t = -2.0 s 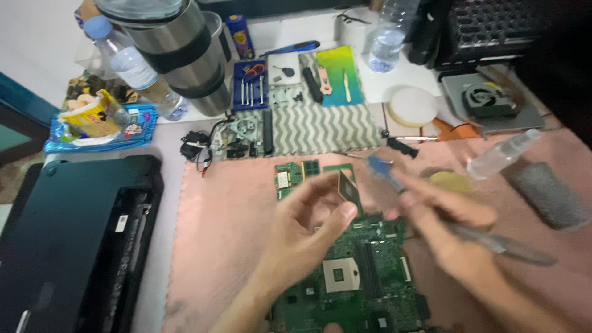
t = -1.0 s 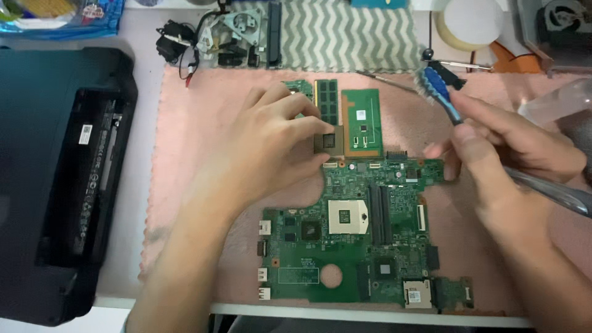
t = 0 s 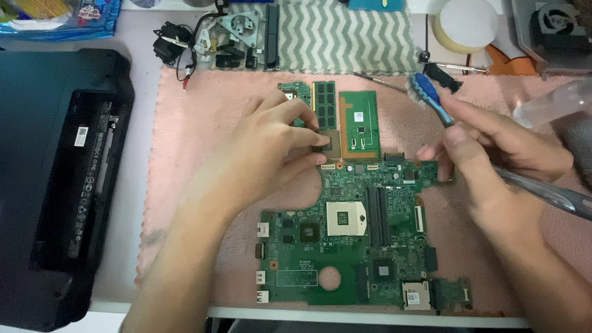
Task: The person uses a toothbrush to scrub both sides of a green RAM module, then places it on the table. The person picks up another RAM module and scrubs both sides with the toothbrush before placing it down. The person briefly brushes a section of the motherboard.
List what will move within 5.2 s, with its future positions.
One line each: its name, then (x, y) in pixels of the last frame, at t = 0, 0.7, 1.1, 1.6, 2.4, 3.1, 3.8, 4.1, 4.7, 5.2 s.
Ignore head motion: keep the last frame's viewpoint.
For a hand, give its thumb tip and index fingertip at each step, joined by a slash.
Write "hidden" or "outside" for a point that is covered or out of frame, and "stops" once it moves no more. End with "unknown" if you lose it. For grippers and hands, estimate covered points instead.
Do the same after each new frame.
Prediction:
blue and grey toothbrush: (495, 168) (506, 164) (520, 150) (530, 150) (515, 183) (472, 181) (479, 179) (493, 179) (506, 176) (501, 182)
flat green rectangular circuit board: (359, 125) (359, 125) (359, 125) (367, 128) (328, 147) (362, 156) (388, 147) (399, 158) (411, 167) (408, 163)
left hand: (322, 161)/(326, 148) (343, 146)/(323, 135) (352, 155)/(349, 130) (363, 156)/(378, 97) (329, 99)/(361, 98) (354, 106)/(406, 128) (362, 129)/(349, 107) (385, 142)/(391, 106) (389, 145)/(395, 105) (383, 143)/(398, 99)
right hand: (451, 125)/(445, 88) (454, 122)/(458, 85) (478, 108)/(477, 66) (487, 108)/(492, 76) (462, 143)/(452, 104) (420, 156)/(410, 122) (428, 150)/(415, 118) (437, 142)/(427, 114) (443, 142)/(435, 116) (439, 153)/(430, 129)

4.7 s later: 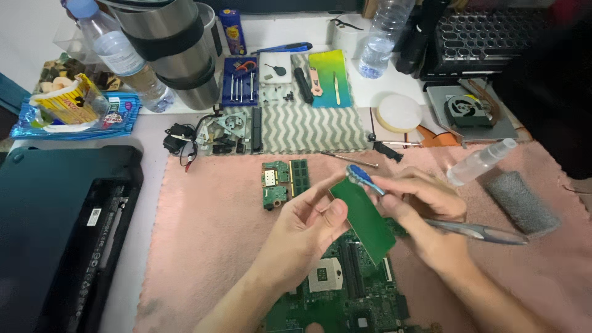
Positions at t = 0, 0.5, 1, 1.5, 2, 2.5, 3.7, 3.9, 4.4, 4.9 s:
flat green rectangular circuit board: (364, 219) (360, 216) (362, 219) (359, 222) (364, 221) (363, 216) (365, 210) (360, 207) stops
left hand: (342, 203)/(348, 173) (337, 202)/(347, 169) (341, 204)/(352, 173) (336, 202)/(364, 182) (346, 209)/(360, 179) (345, 206)/(356, 176) (356, 220)/(347, 180) (350, 213)/(344, 174) stops
right hand: (383, 198)/(374, 180) (381, 207)/(370, 189) (382, 204)/(377, 186) (386, 212)/(380, 199) (379, 211)/(376, 199) (382, 221)/(391, 225) (381, 217)/(386, 226) (383, 211)/(392, 220) (380, 220)/(388, 227) (382, 207)/(397, 223)

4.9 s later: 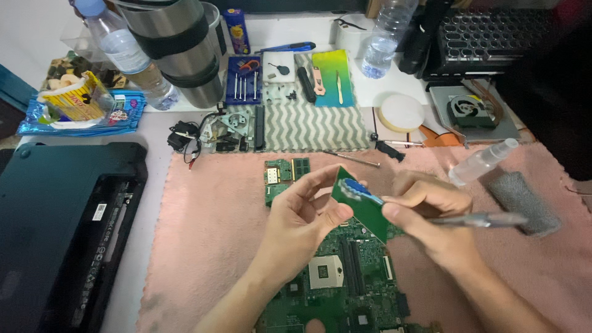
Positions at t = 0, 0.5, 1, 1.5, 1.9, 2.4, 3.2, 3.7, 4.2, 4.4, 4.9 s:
right hand: (383, 205)/(397, 222) (381, 220)/(385, 224) (383, 202)/(390, 214) (376, 213)/(376, 215) (377, 214)/(382, 220) (384, 208)/(391, 219) (376, 214)/(381, 221) (388, 215)/(395, 224) (379, 217)/(383, 223) (385, 209)/(399, 224) (375, 213)/(382, 224)

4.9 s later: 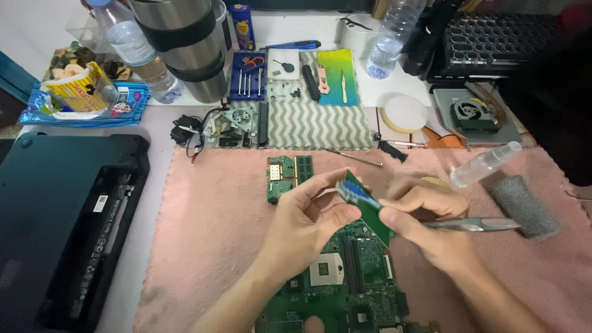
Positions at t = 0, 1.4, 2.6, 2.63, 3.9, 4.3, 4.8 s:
blue and grey toothbrush: (427, 223) (433, 221) (435, 213) (434, 215) (437, 213) (434, 217) (435, 226)
right hand: (379, 211)/(386, 222) (388, 207)/(394, 219) (389, 197)/(397, 213) (389, 198)/(397, 214) (391, 193)/(404, 213) (388, 197)/(393, 210) (387, 211)/(396, 223)

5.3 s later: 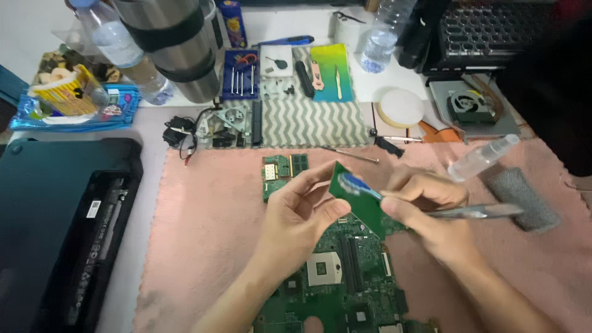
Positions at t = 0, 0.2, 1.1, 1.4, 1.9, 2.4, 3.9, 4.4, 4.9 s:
blue and grey toothbrush: (429, 212) (430, 217) (422, 218) (423, 213) (416, 209) (428, 214) (416, 211) (420, 209) (416, 213)
flat green rectangular circuit board: (363, 201) (359, 198) (346, 187) (347, 187) (344, 193) (338, 185) (329, 182) (329, 182) (332, 186)
left hand: (347, 205)/(342, 162) (348, 207)/(342, 164) (332, 191)/(326, 154) (328, 190)/(327, 157) (322, 184)/(351, 173) (314, 186)/(312, 169) (305, 166)/(350, 169) (305, 168)/(344, 166) (309, 169)/(351, 168)
right hand: (382, 204)/(395, 218) (381, 211)/(391, 222) (374, 205)/(378, 213) (378, 199)/(381, 210) (376, 193)/(373, 196) (385, 198)/(380, 196) (377, 202)/(373, 190) (379, 196)/(373, 187) (375, 206)/(372, 201)

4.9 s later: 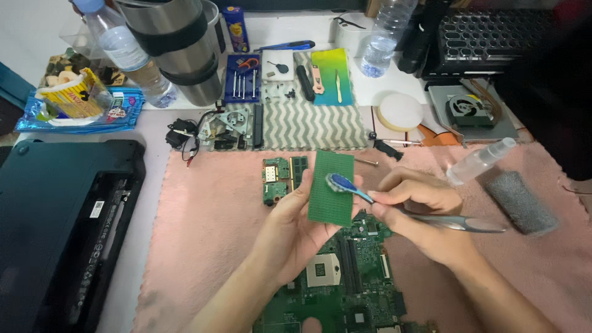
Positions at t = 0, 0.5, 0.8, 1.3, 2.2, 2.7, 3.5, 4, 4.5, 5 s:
blue and grey toothbrush: (413, 216) (418, 208) (417, 211) (411, 215) (415, 212) (403, 219) (402, 221) (411, 216) (399, 217) (411, 217)
flat green rectangular circuit board: (331, 189) (331, 190) (329, 190) (334, 192) (327, 185) (331, 187) (329, 183) (316, 179) (309, 175) (309, 173)
left hand: (308, 172)/(350, 171) (309, 174)/(346, 177) (307, 172)/(347, 174) (316, 176)/(355, 186) (314, 177)/(344, 168) (311, 177)/(347, 177) (308, 173)/(351, 179) (298, 173)/(327, 182) (290, 173)/(318, 167) (292, 169)/(316, 156)
right hand: (373, 208)/(370, 204) (378, 202)/(376, 199) (376, 209)/(375, 205) (367, 209)/(374, 212) (375, 211)/(373, 208) (364, 220)/(360, 209) (365, 230)/(358, 219) (370, 219)/(368, 213) (360, 215)/(353, 206) (367, 206)/(365, 197)

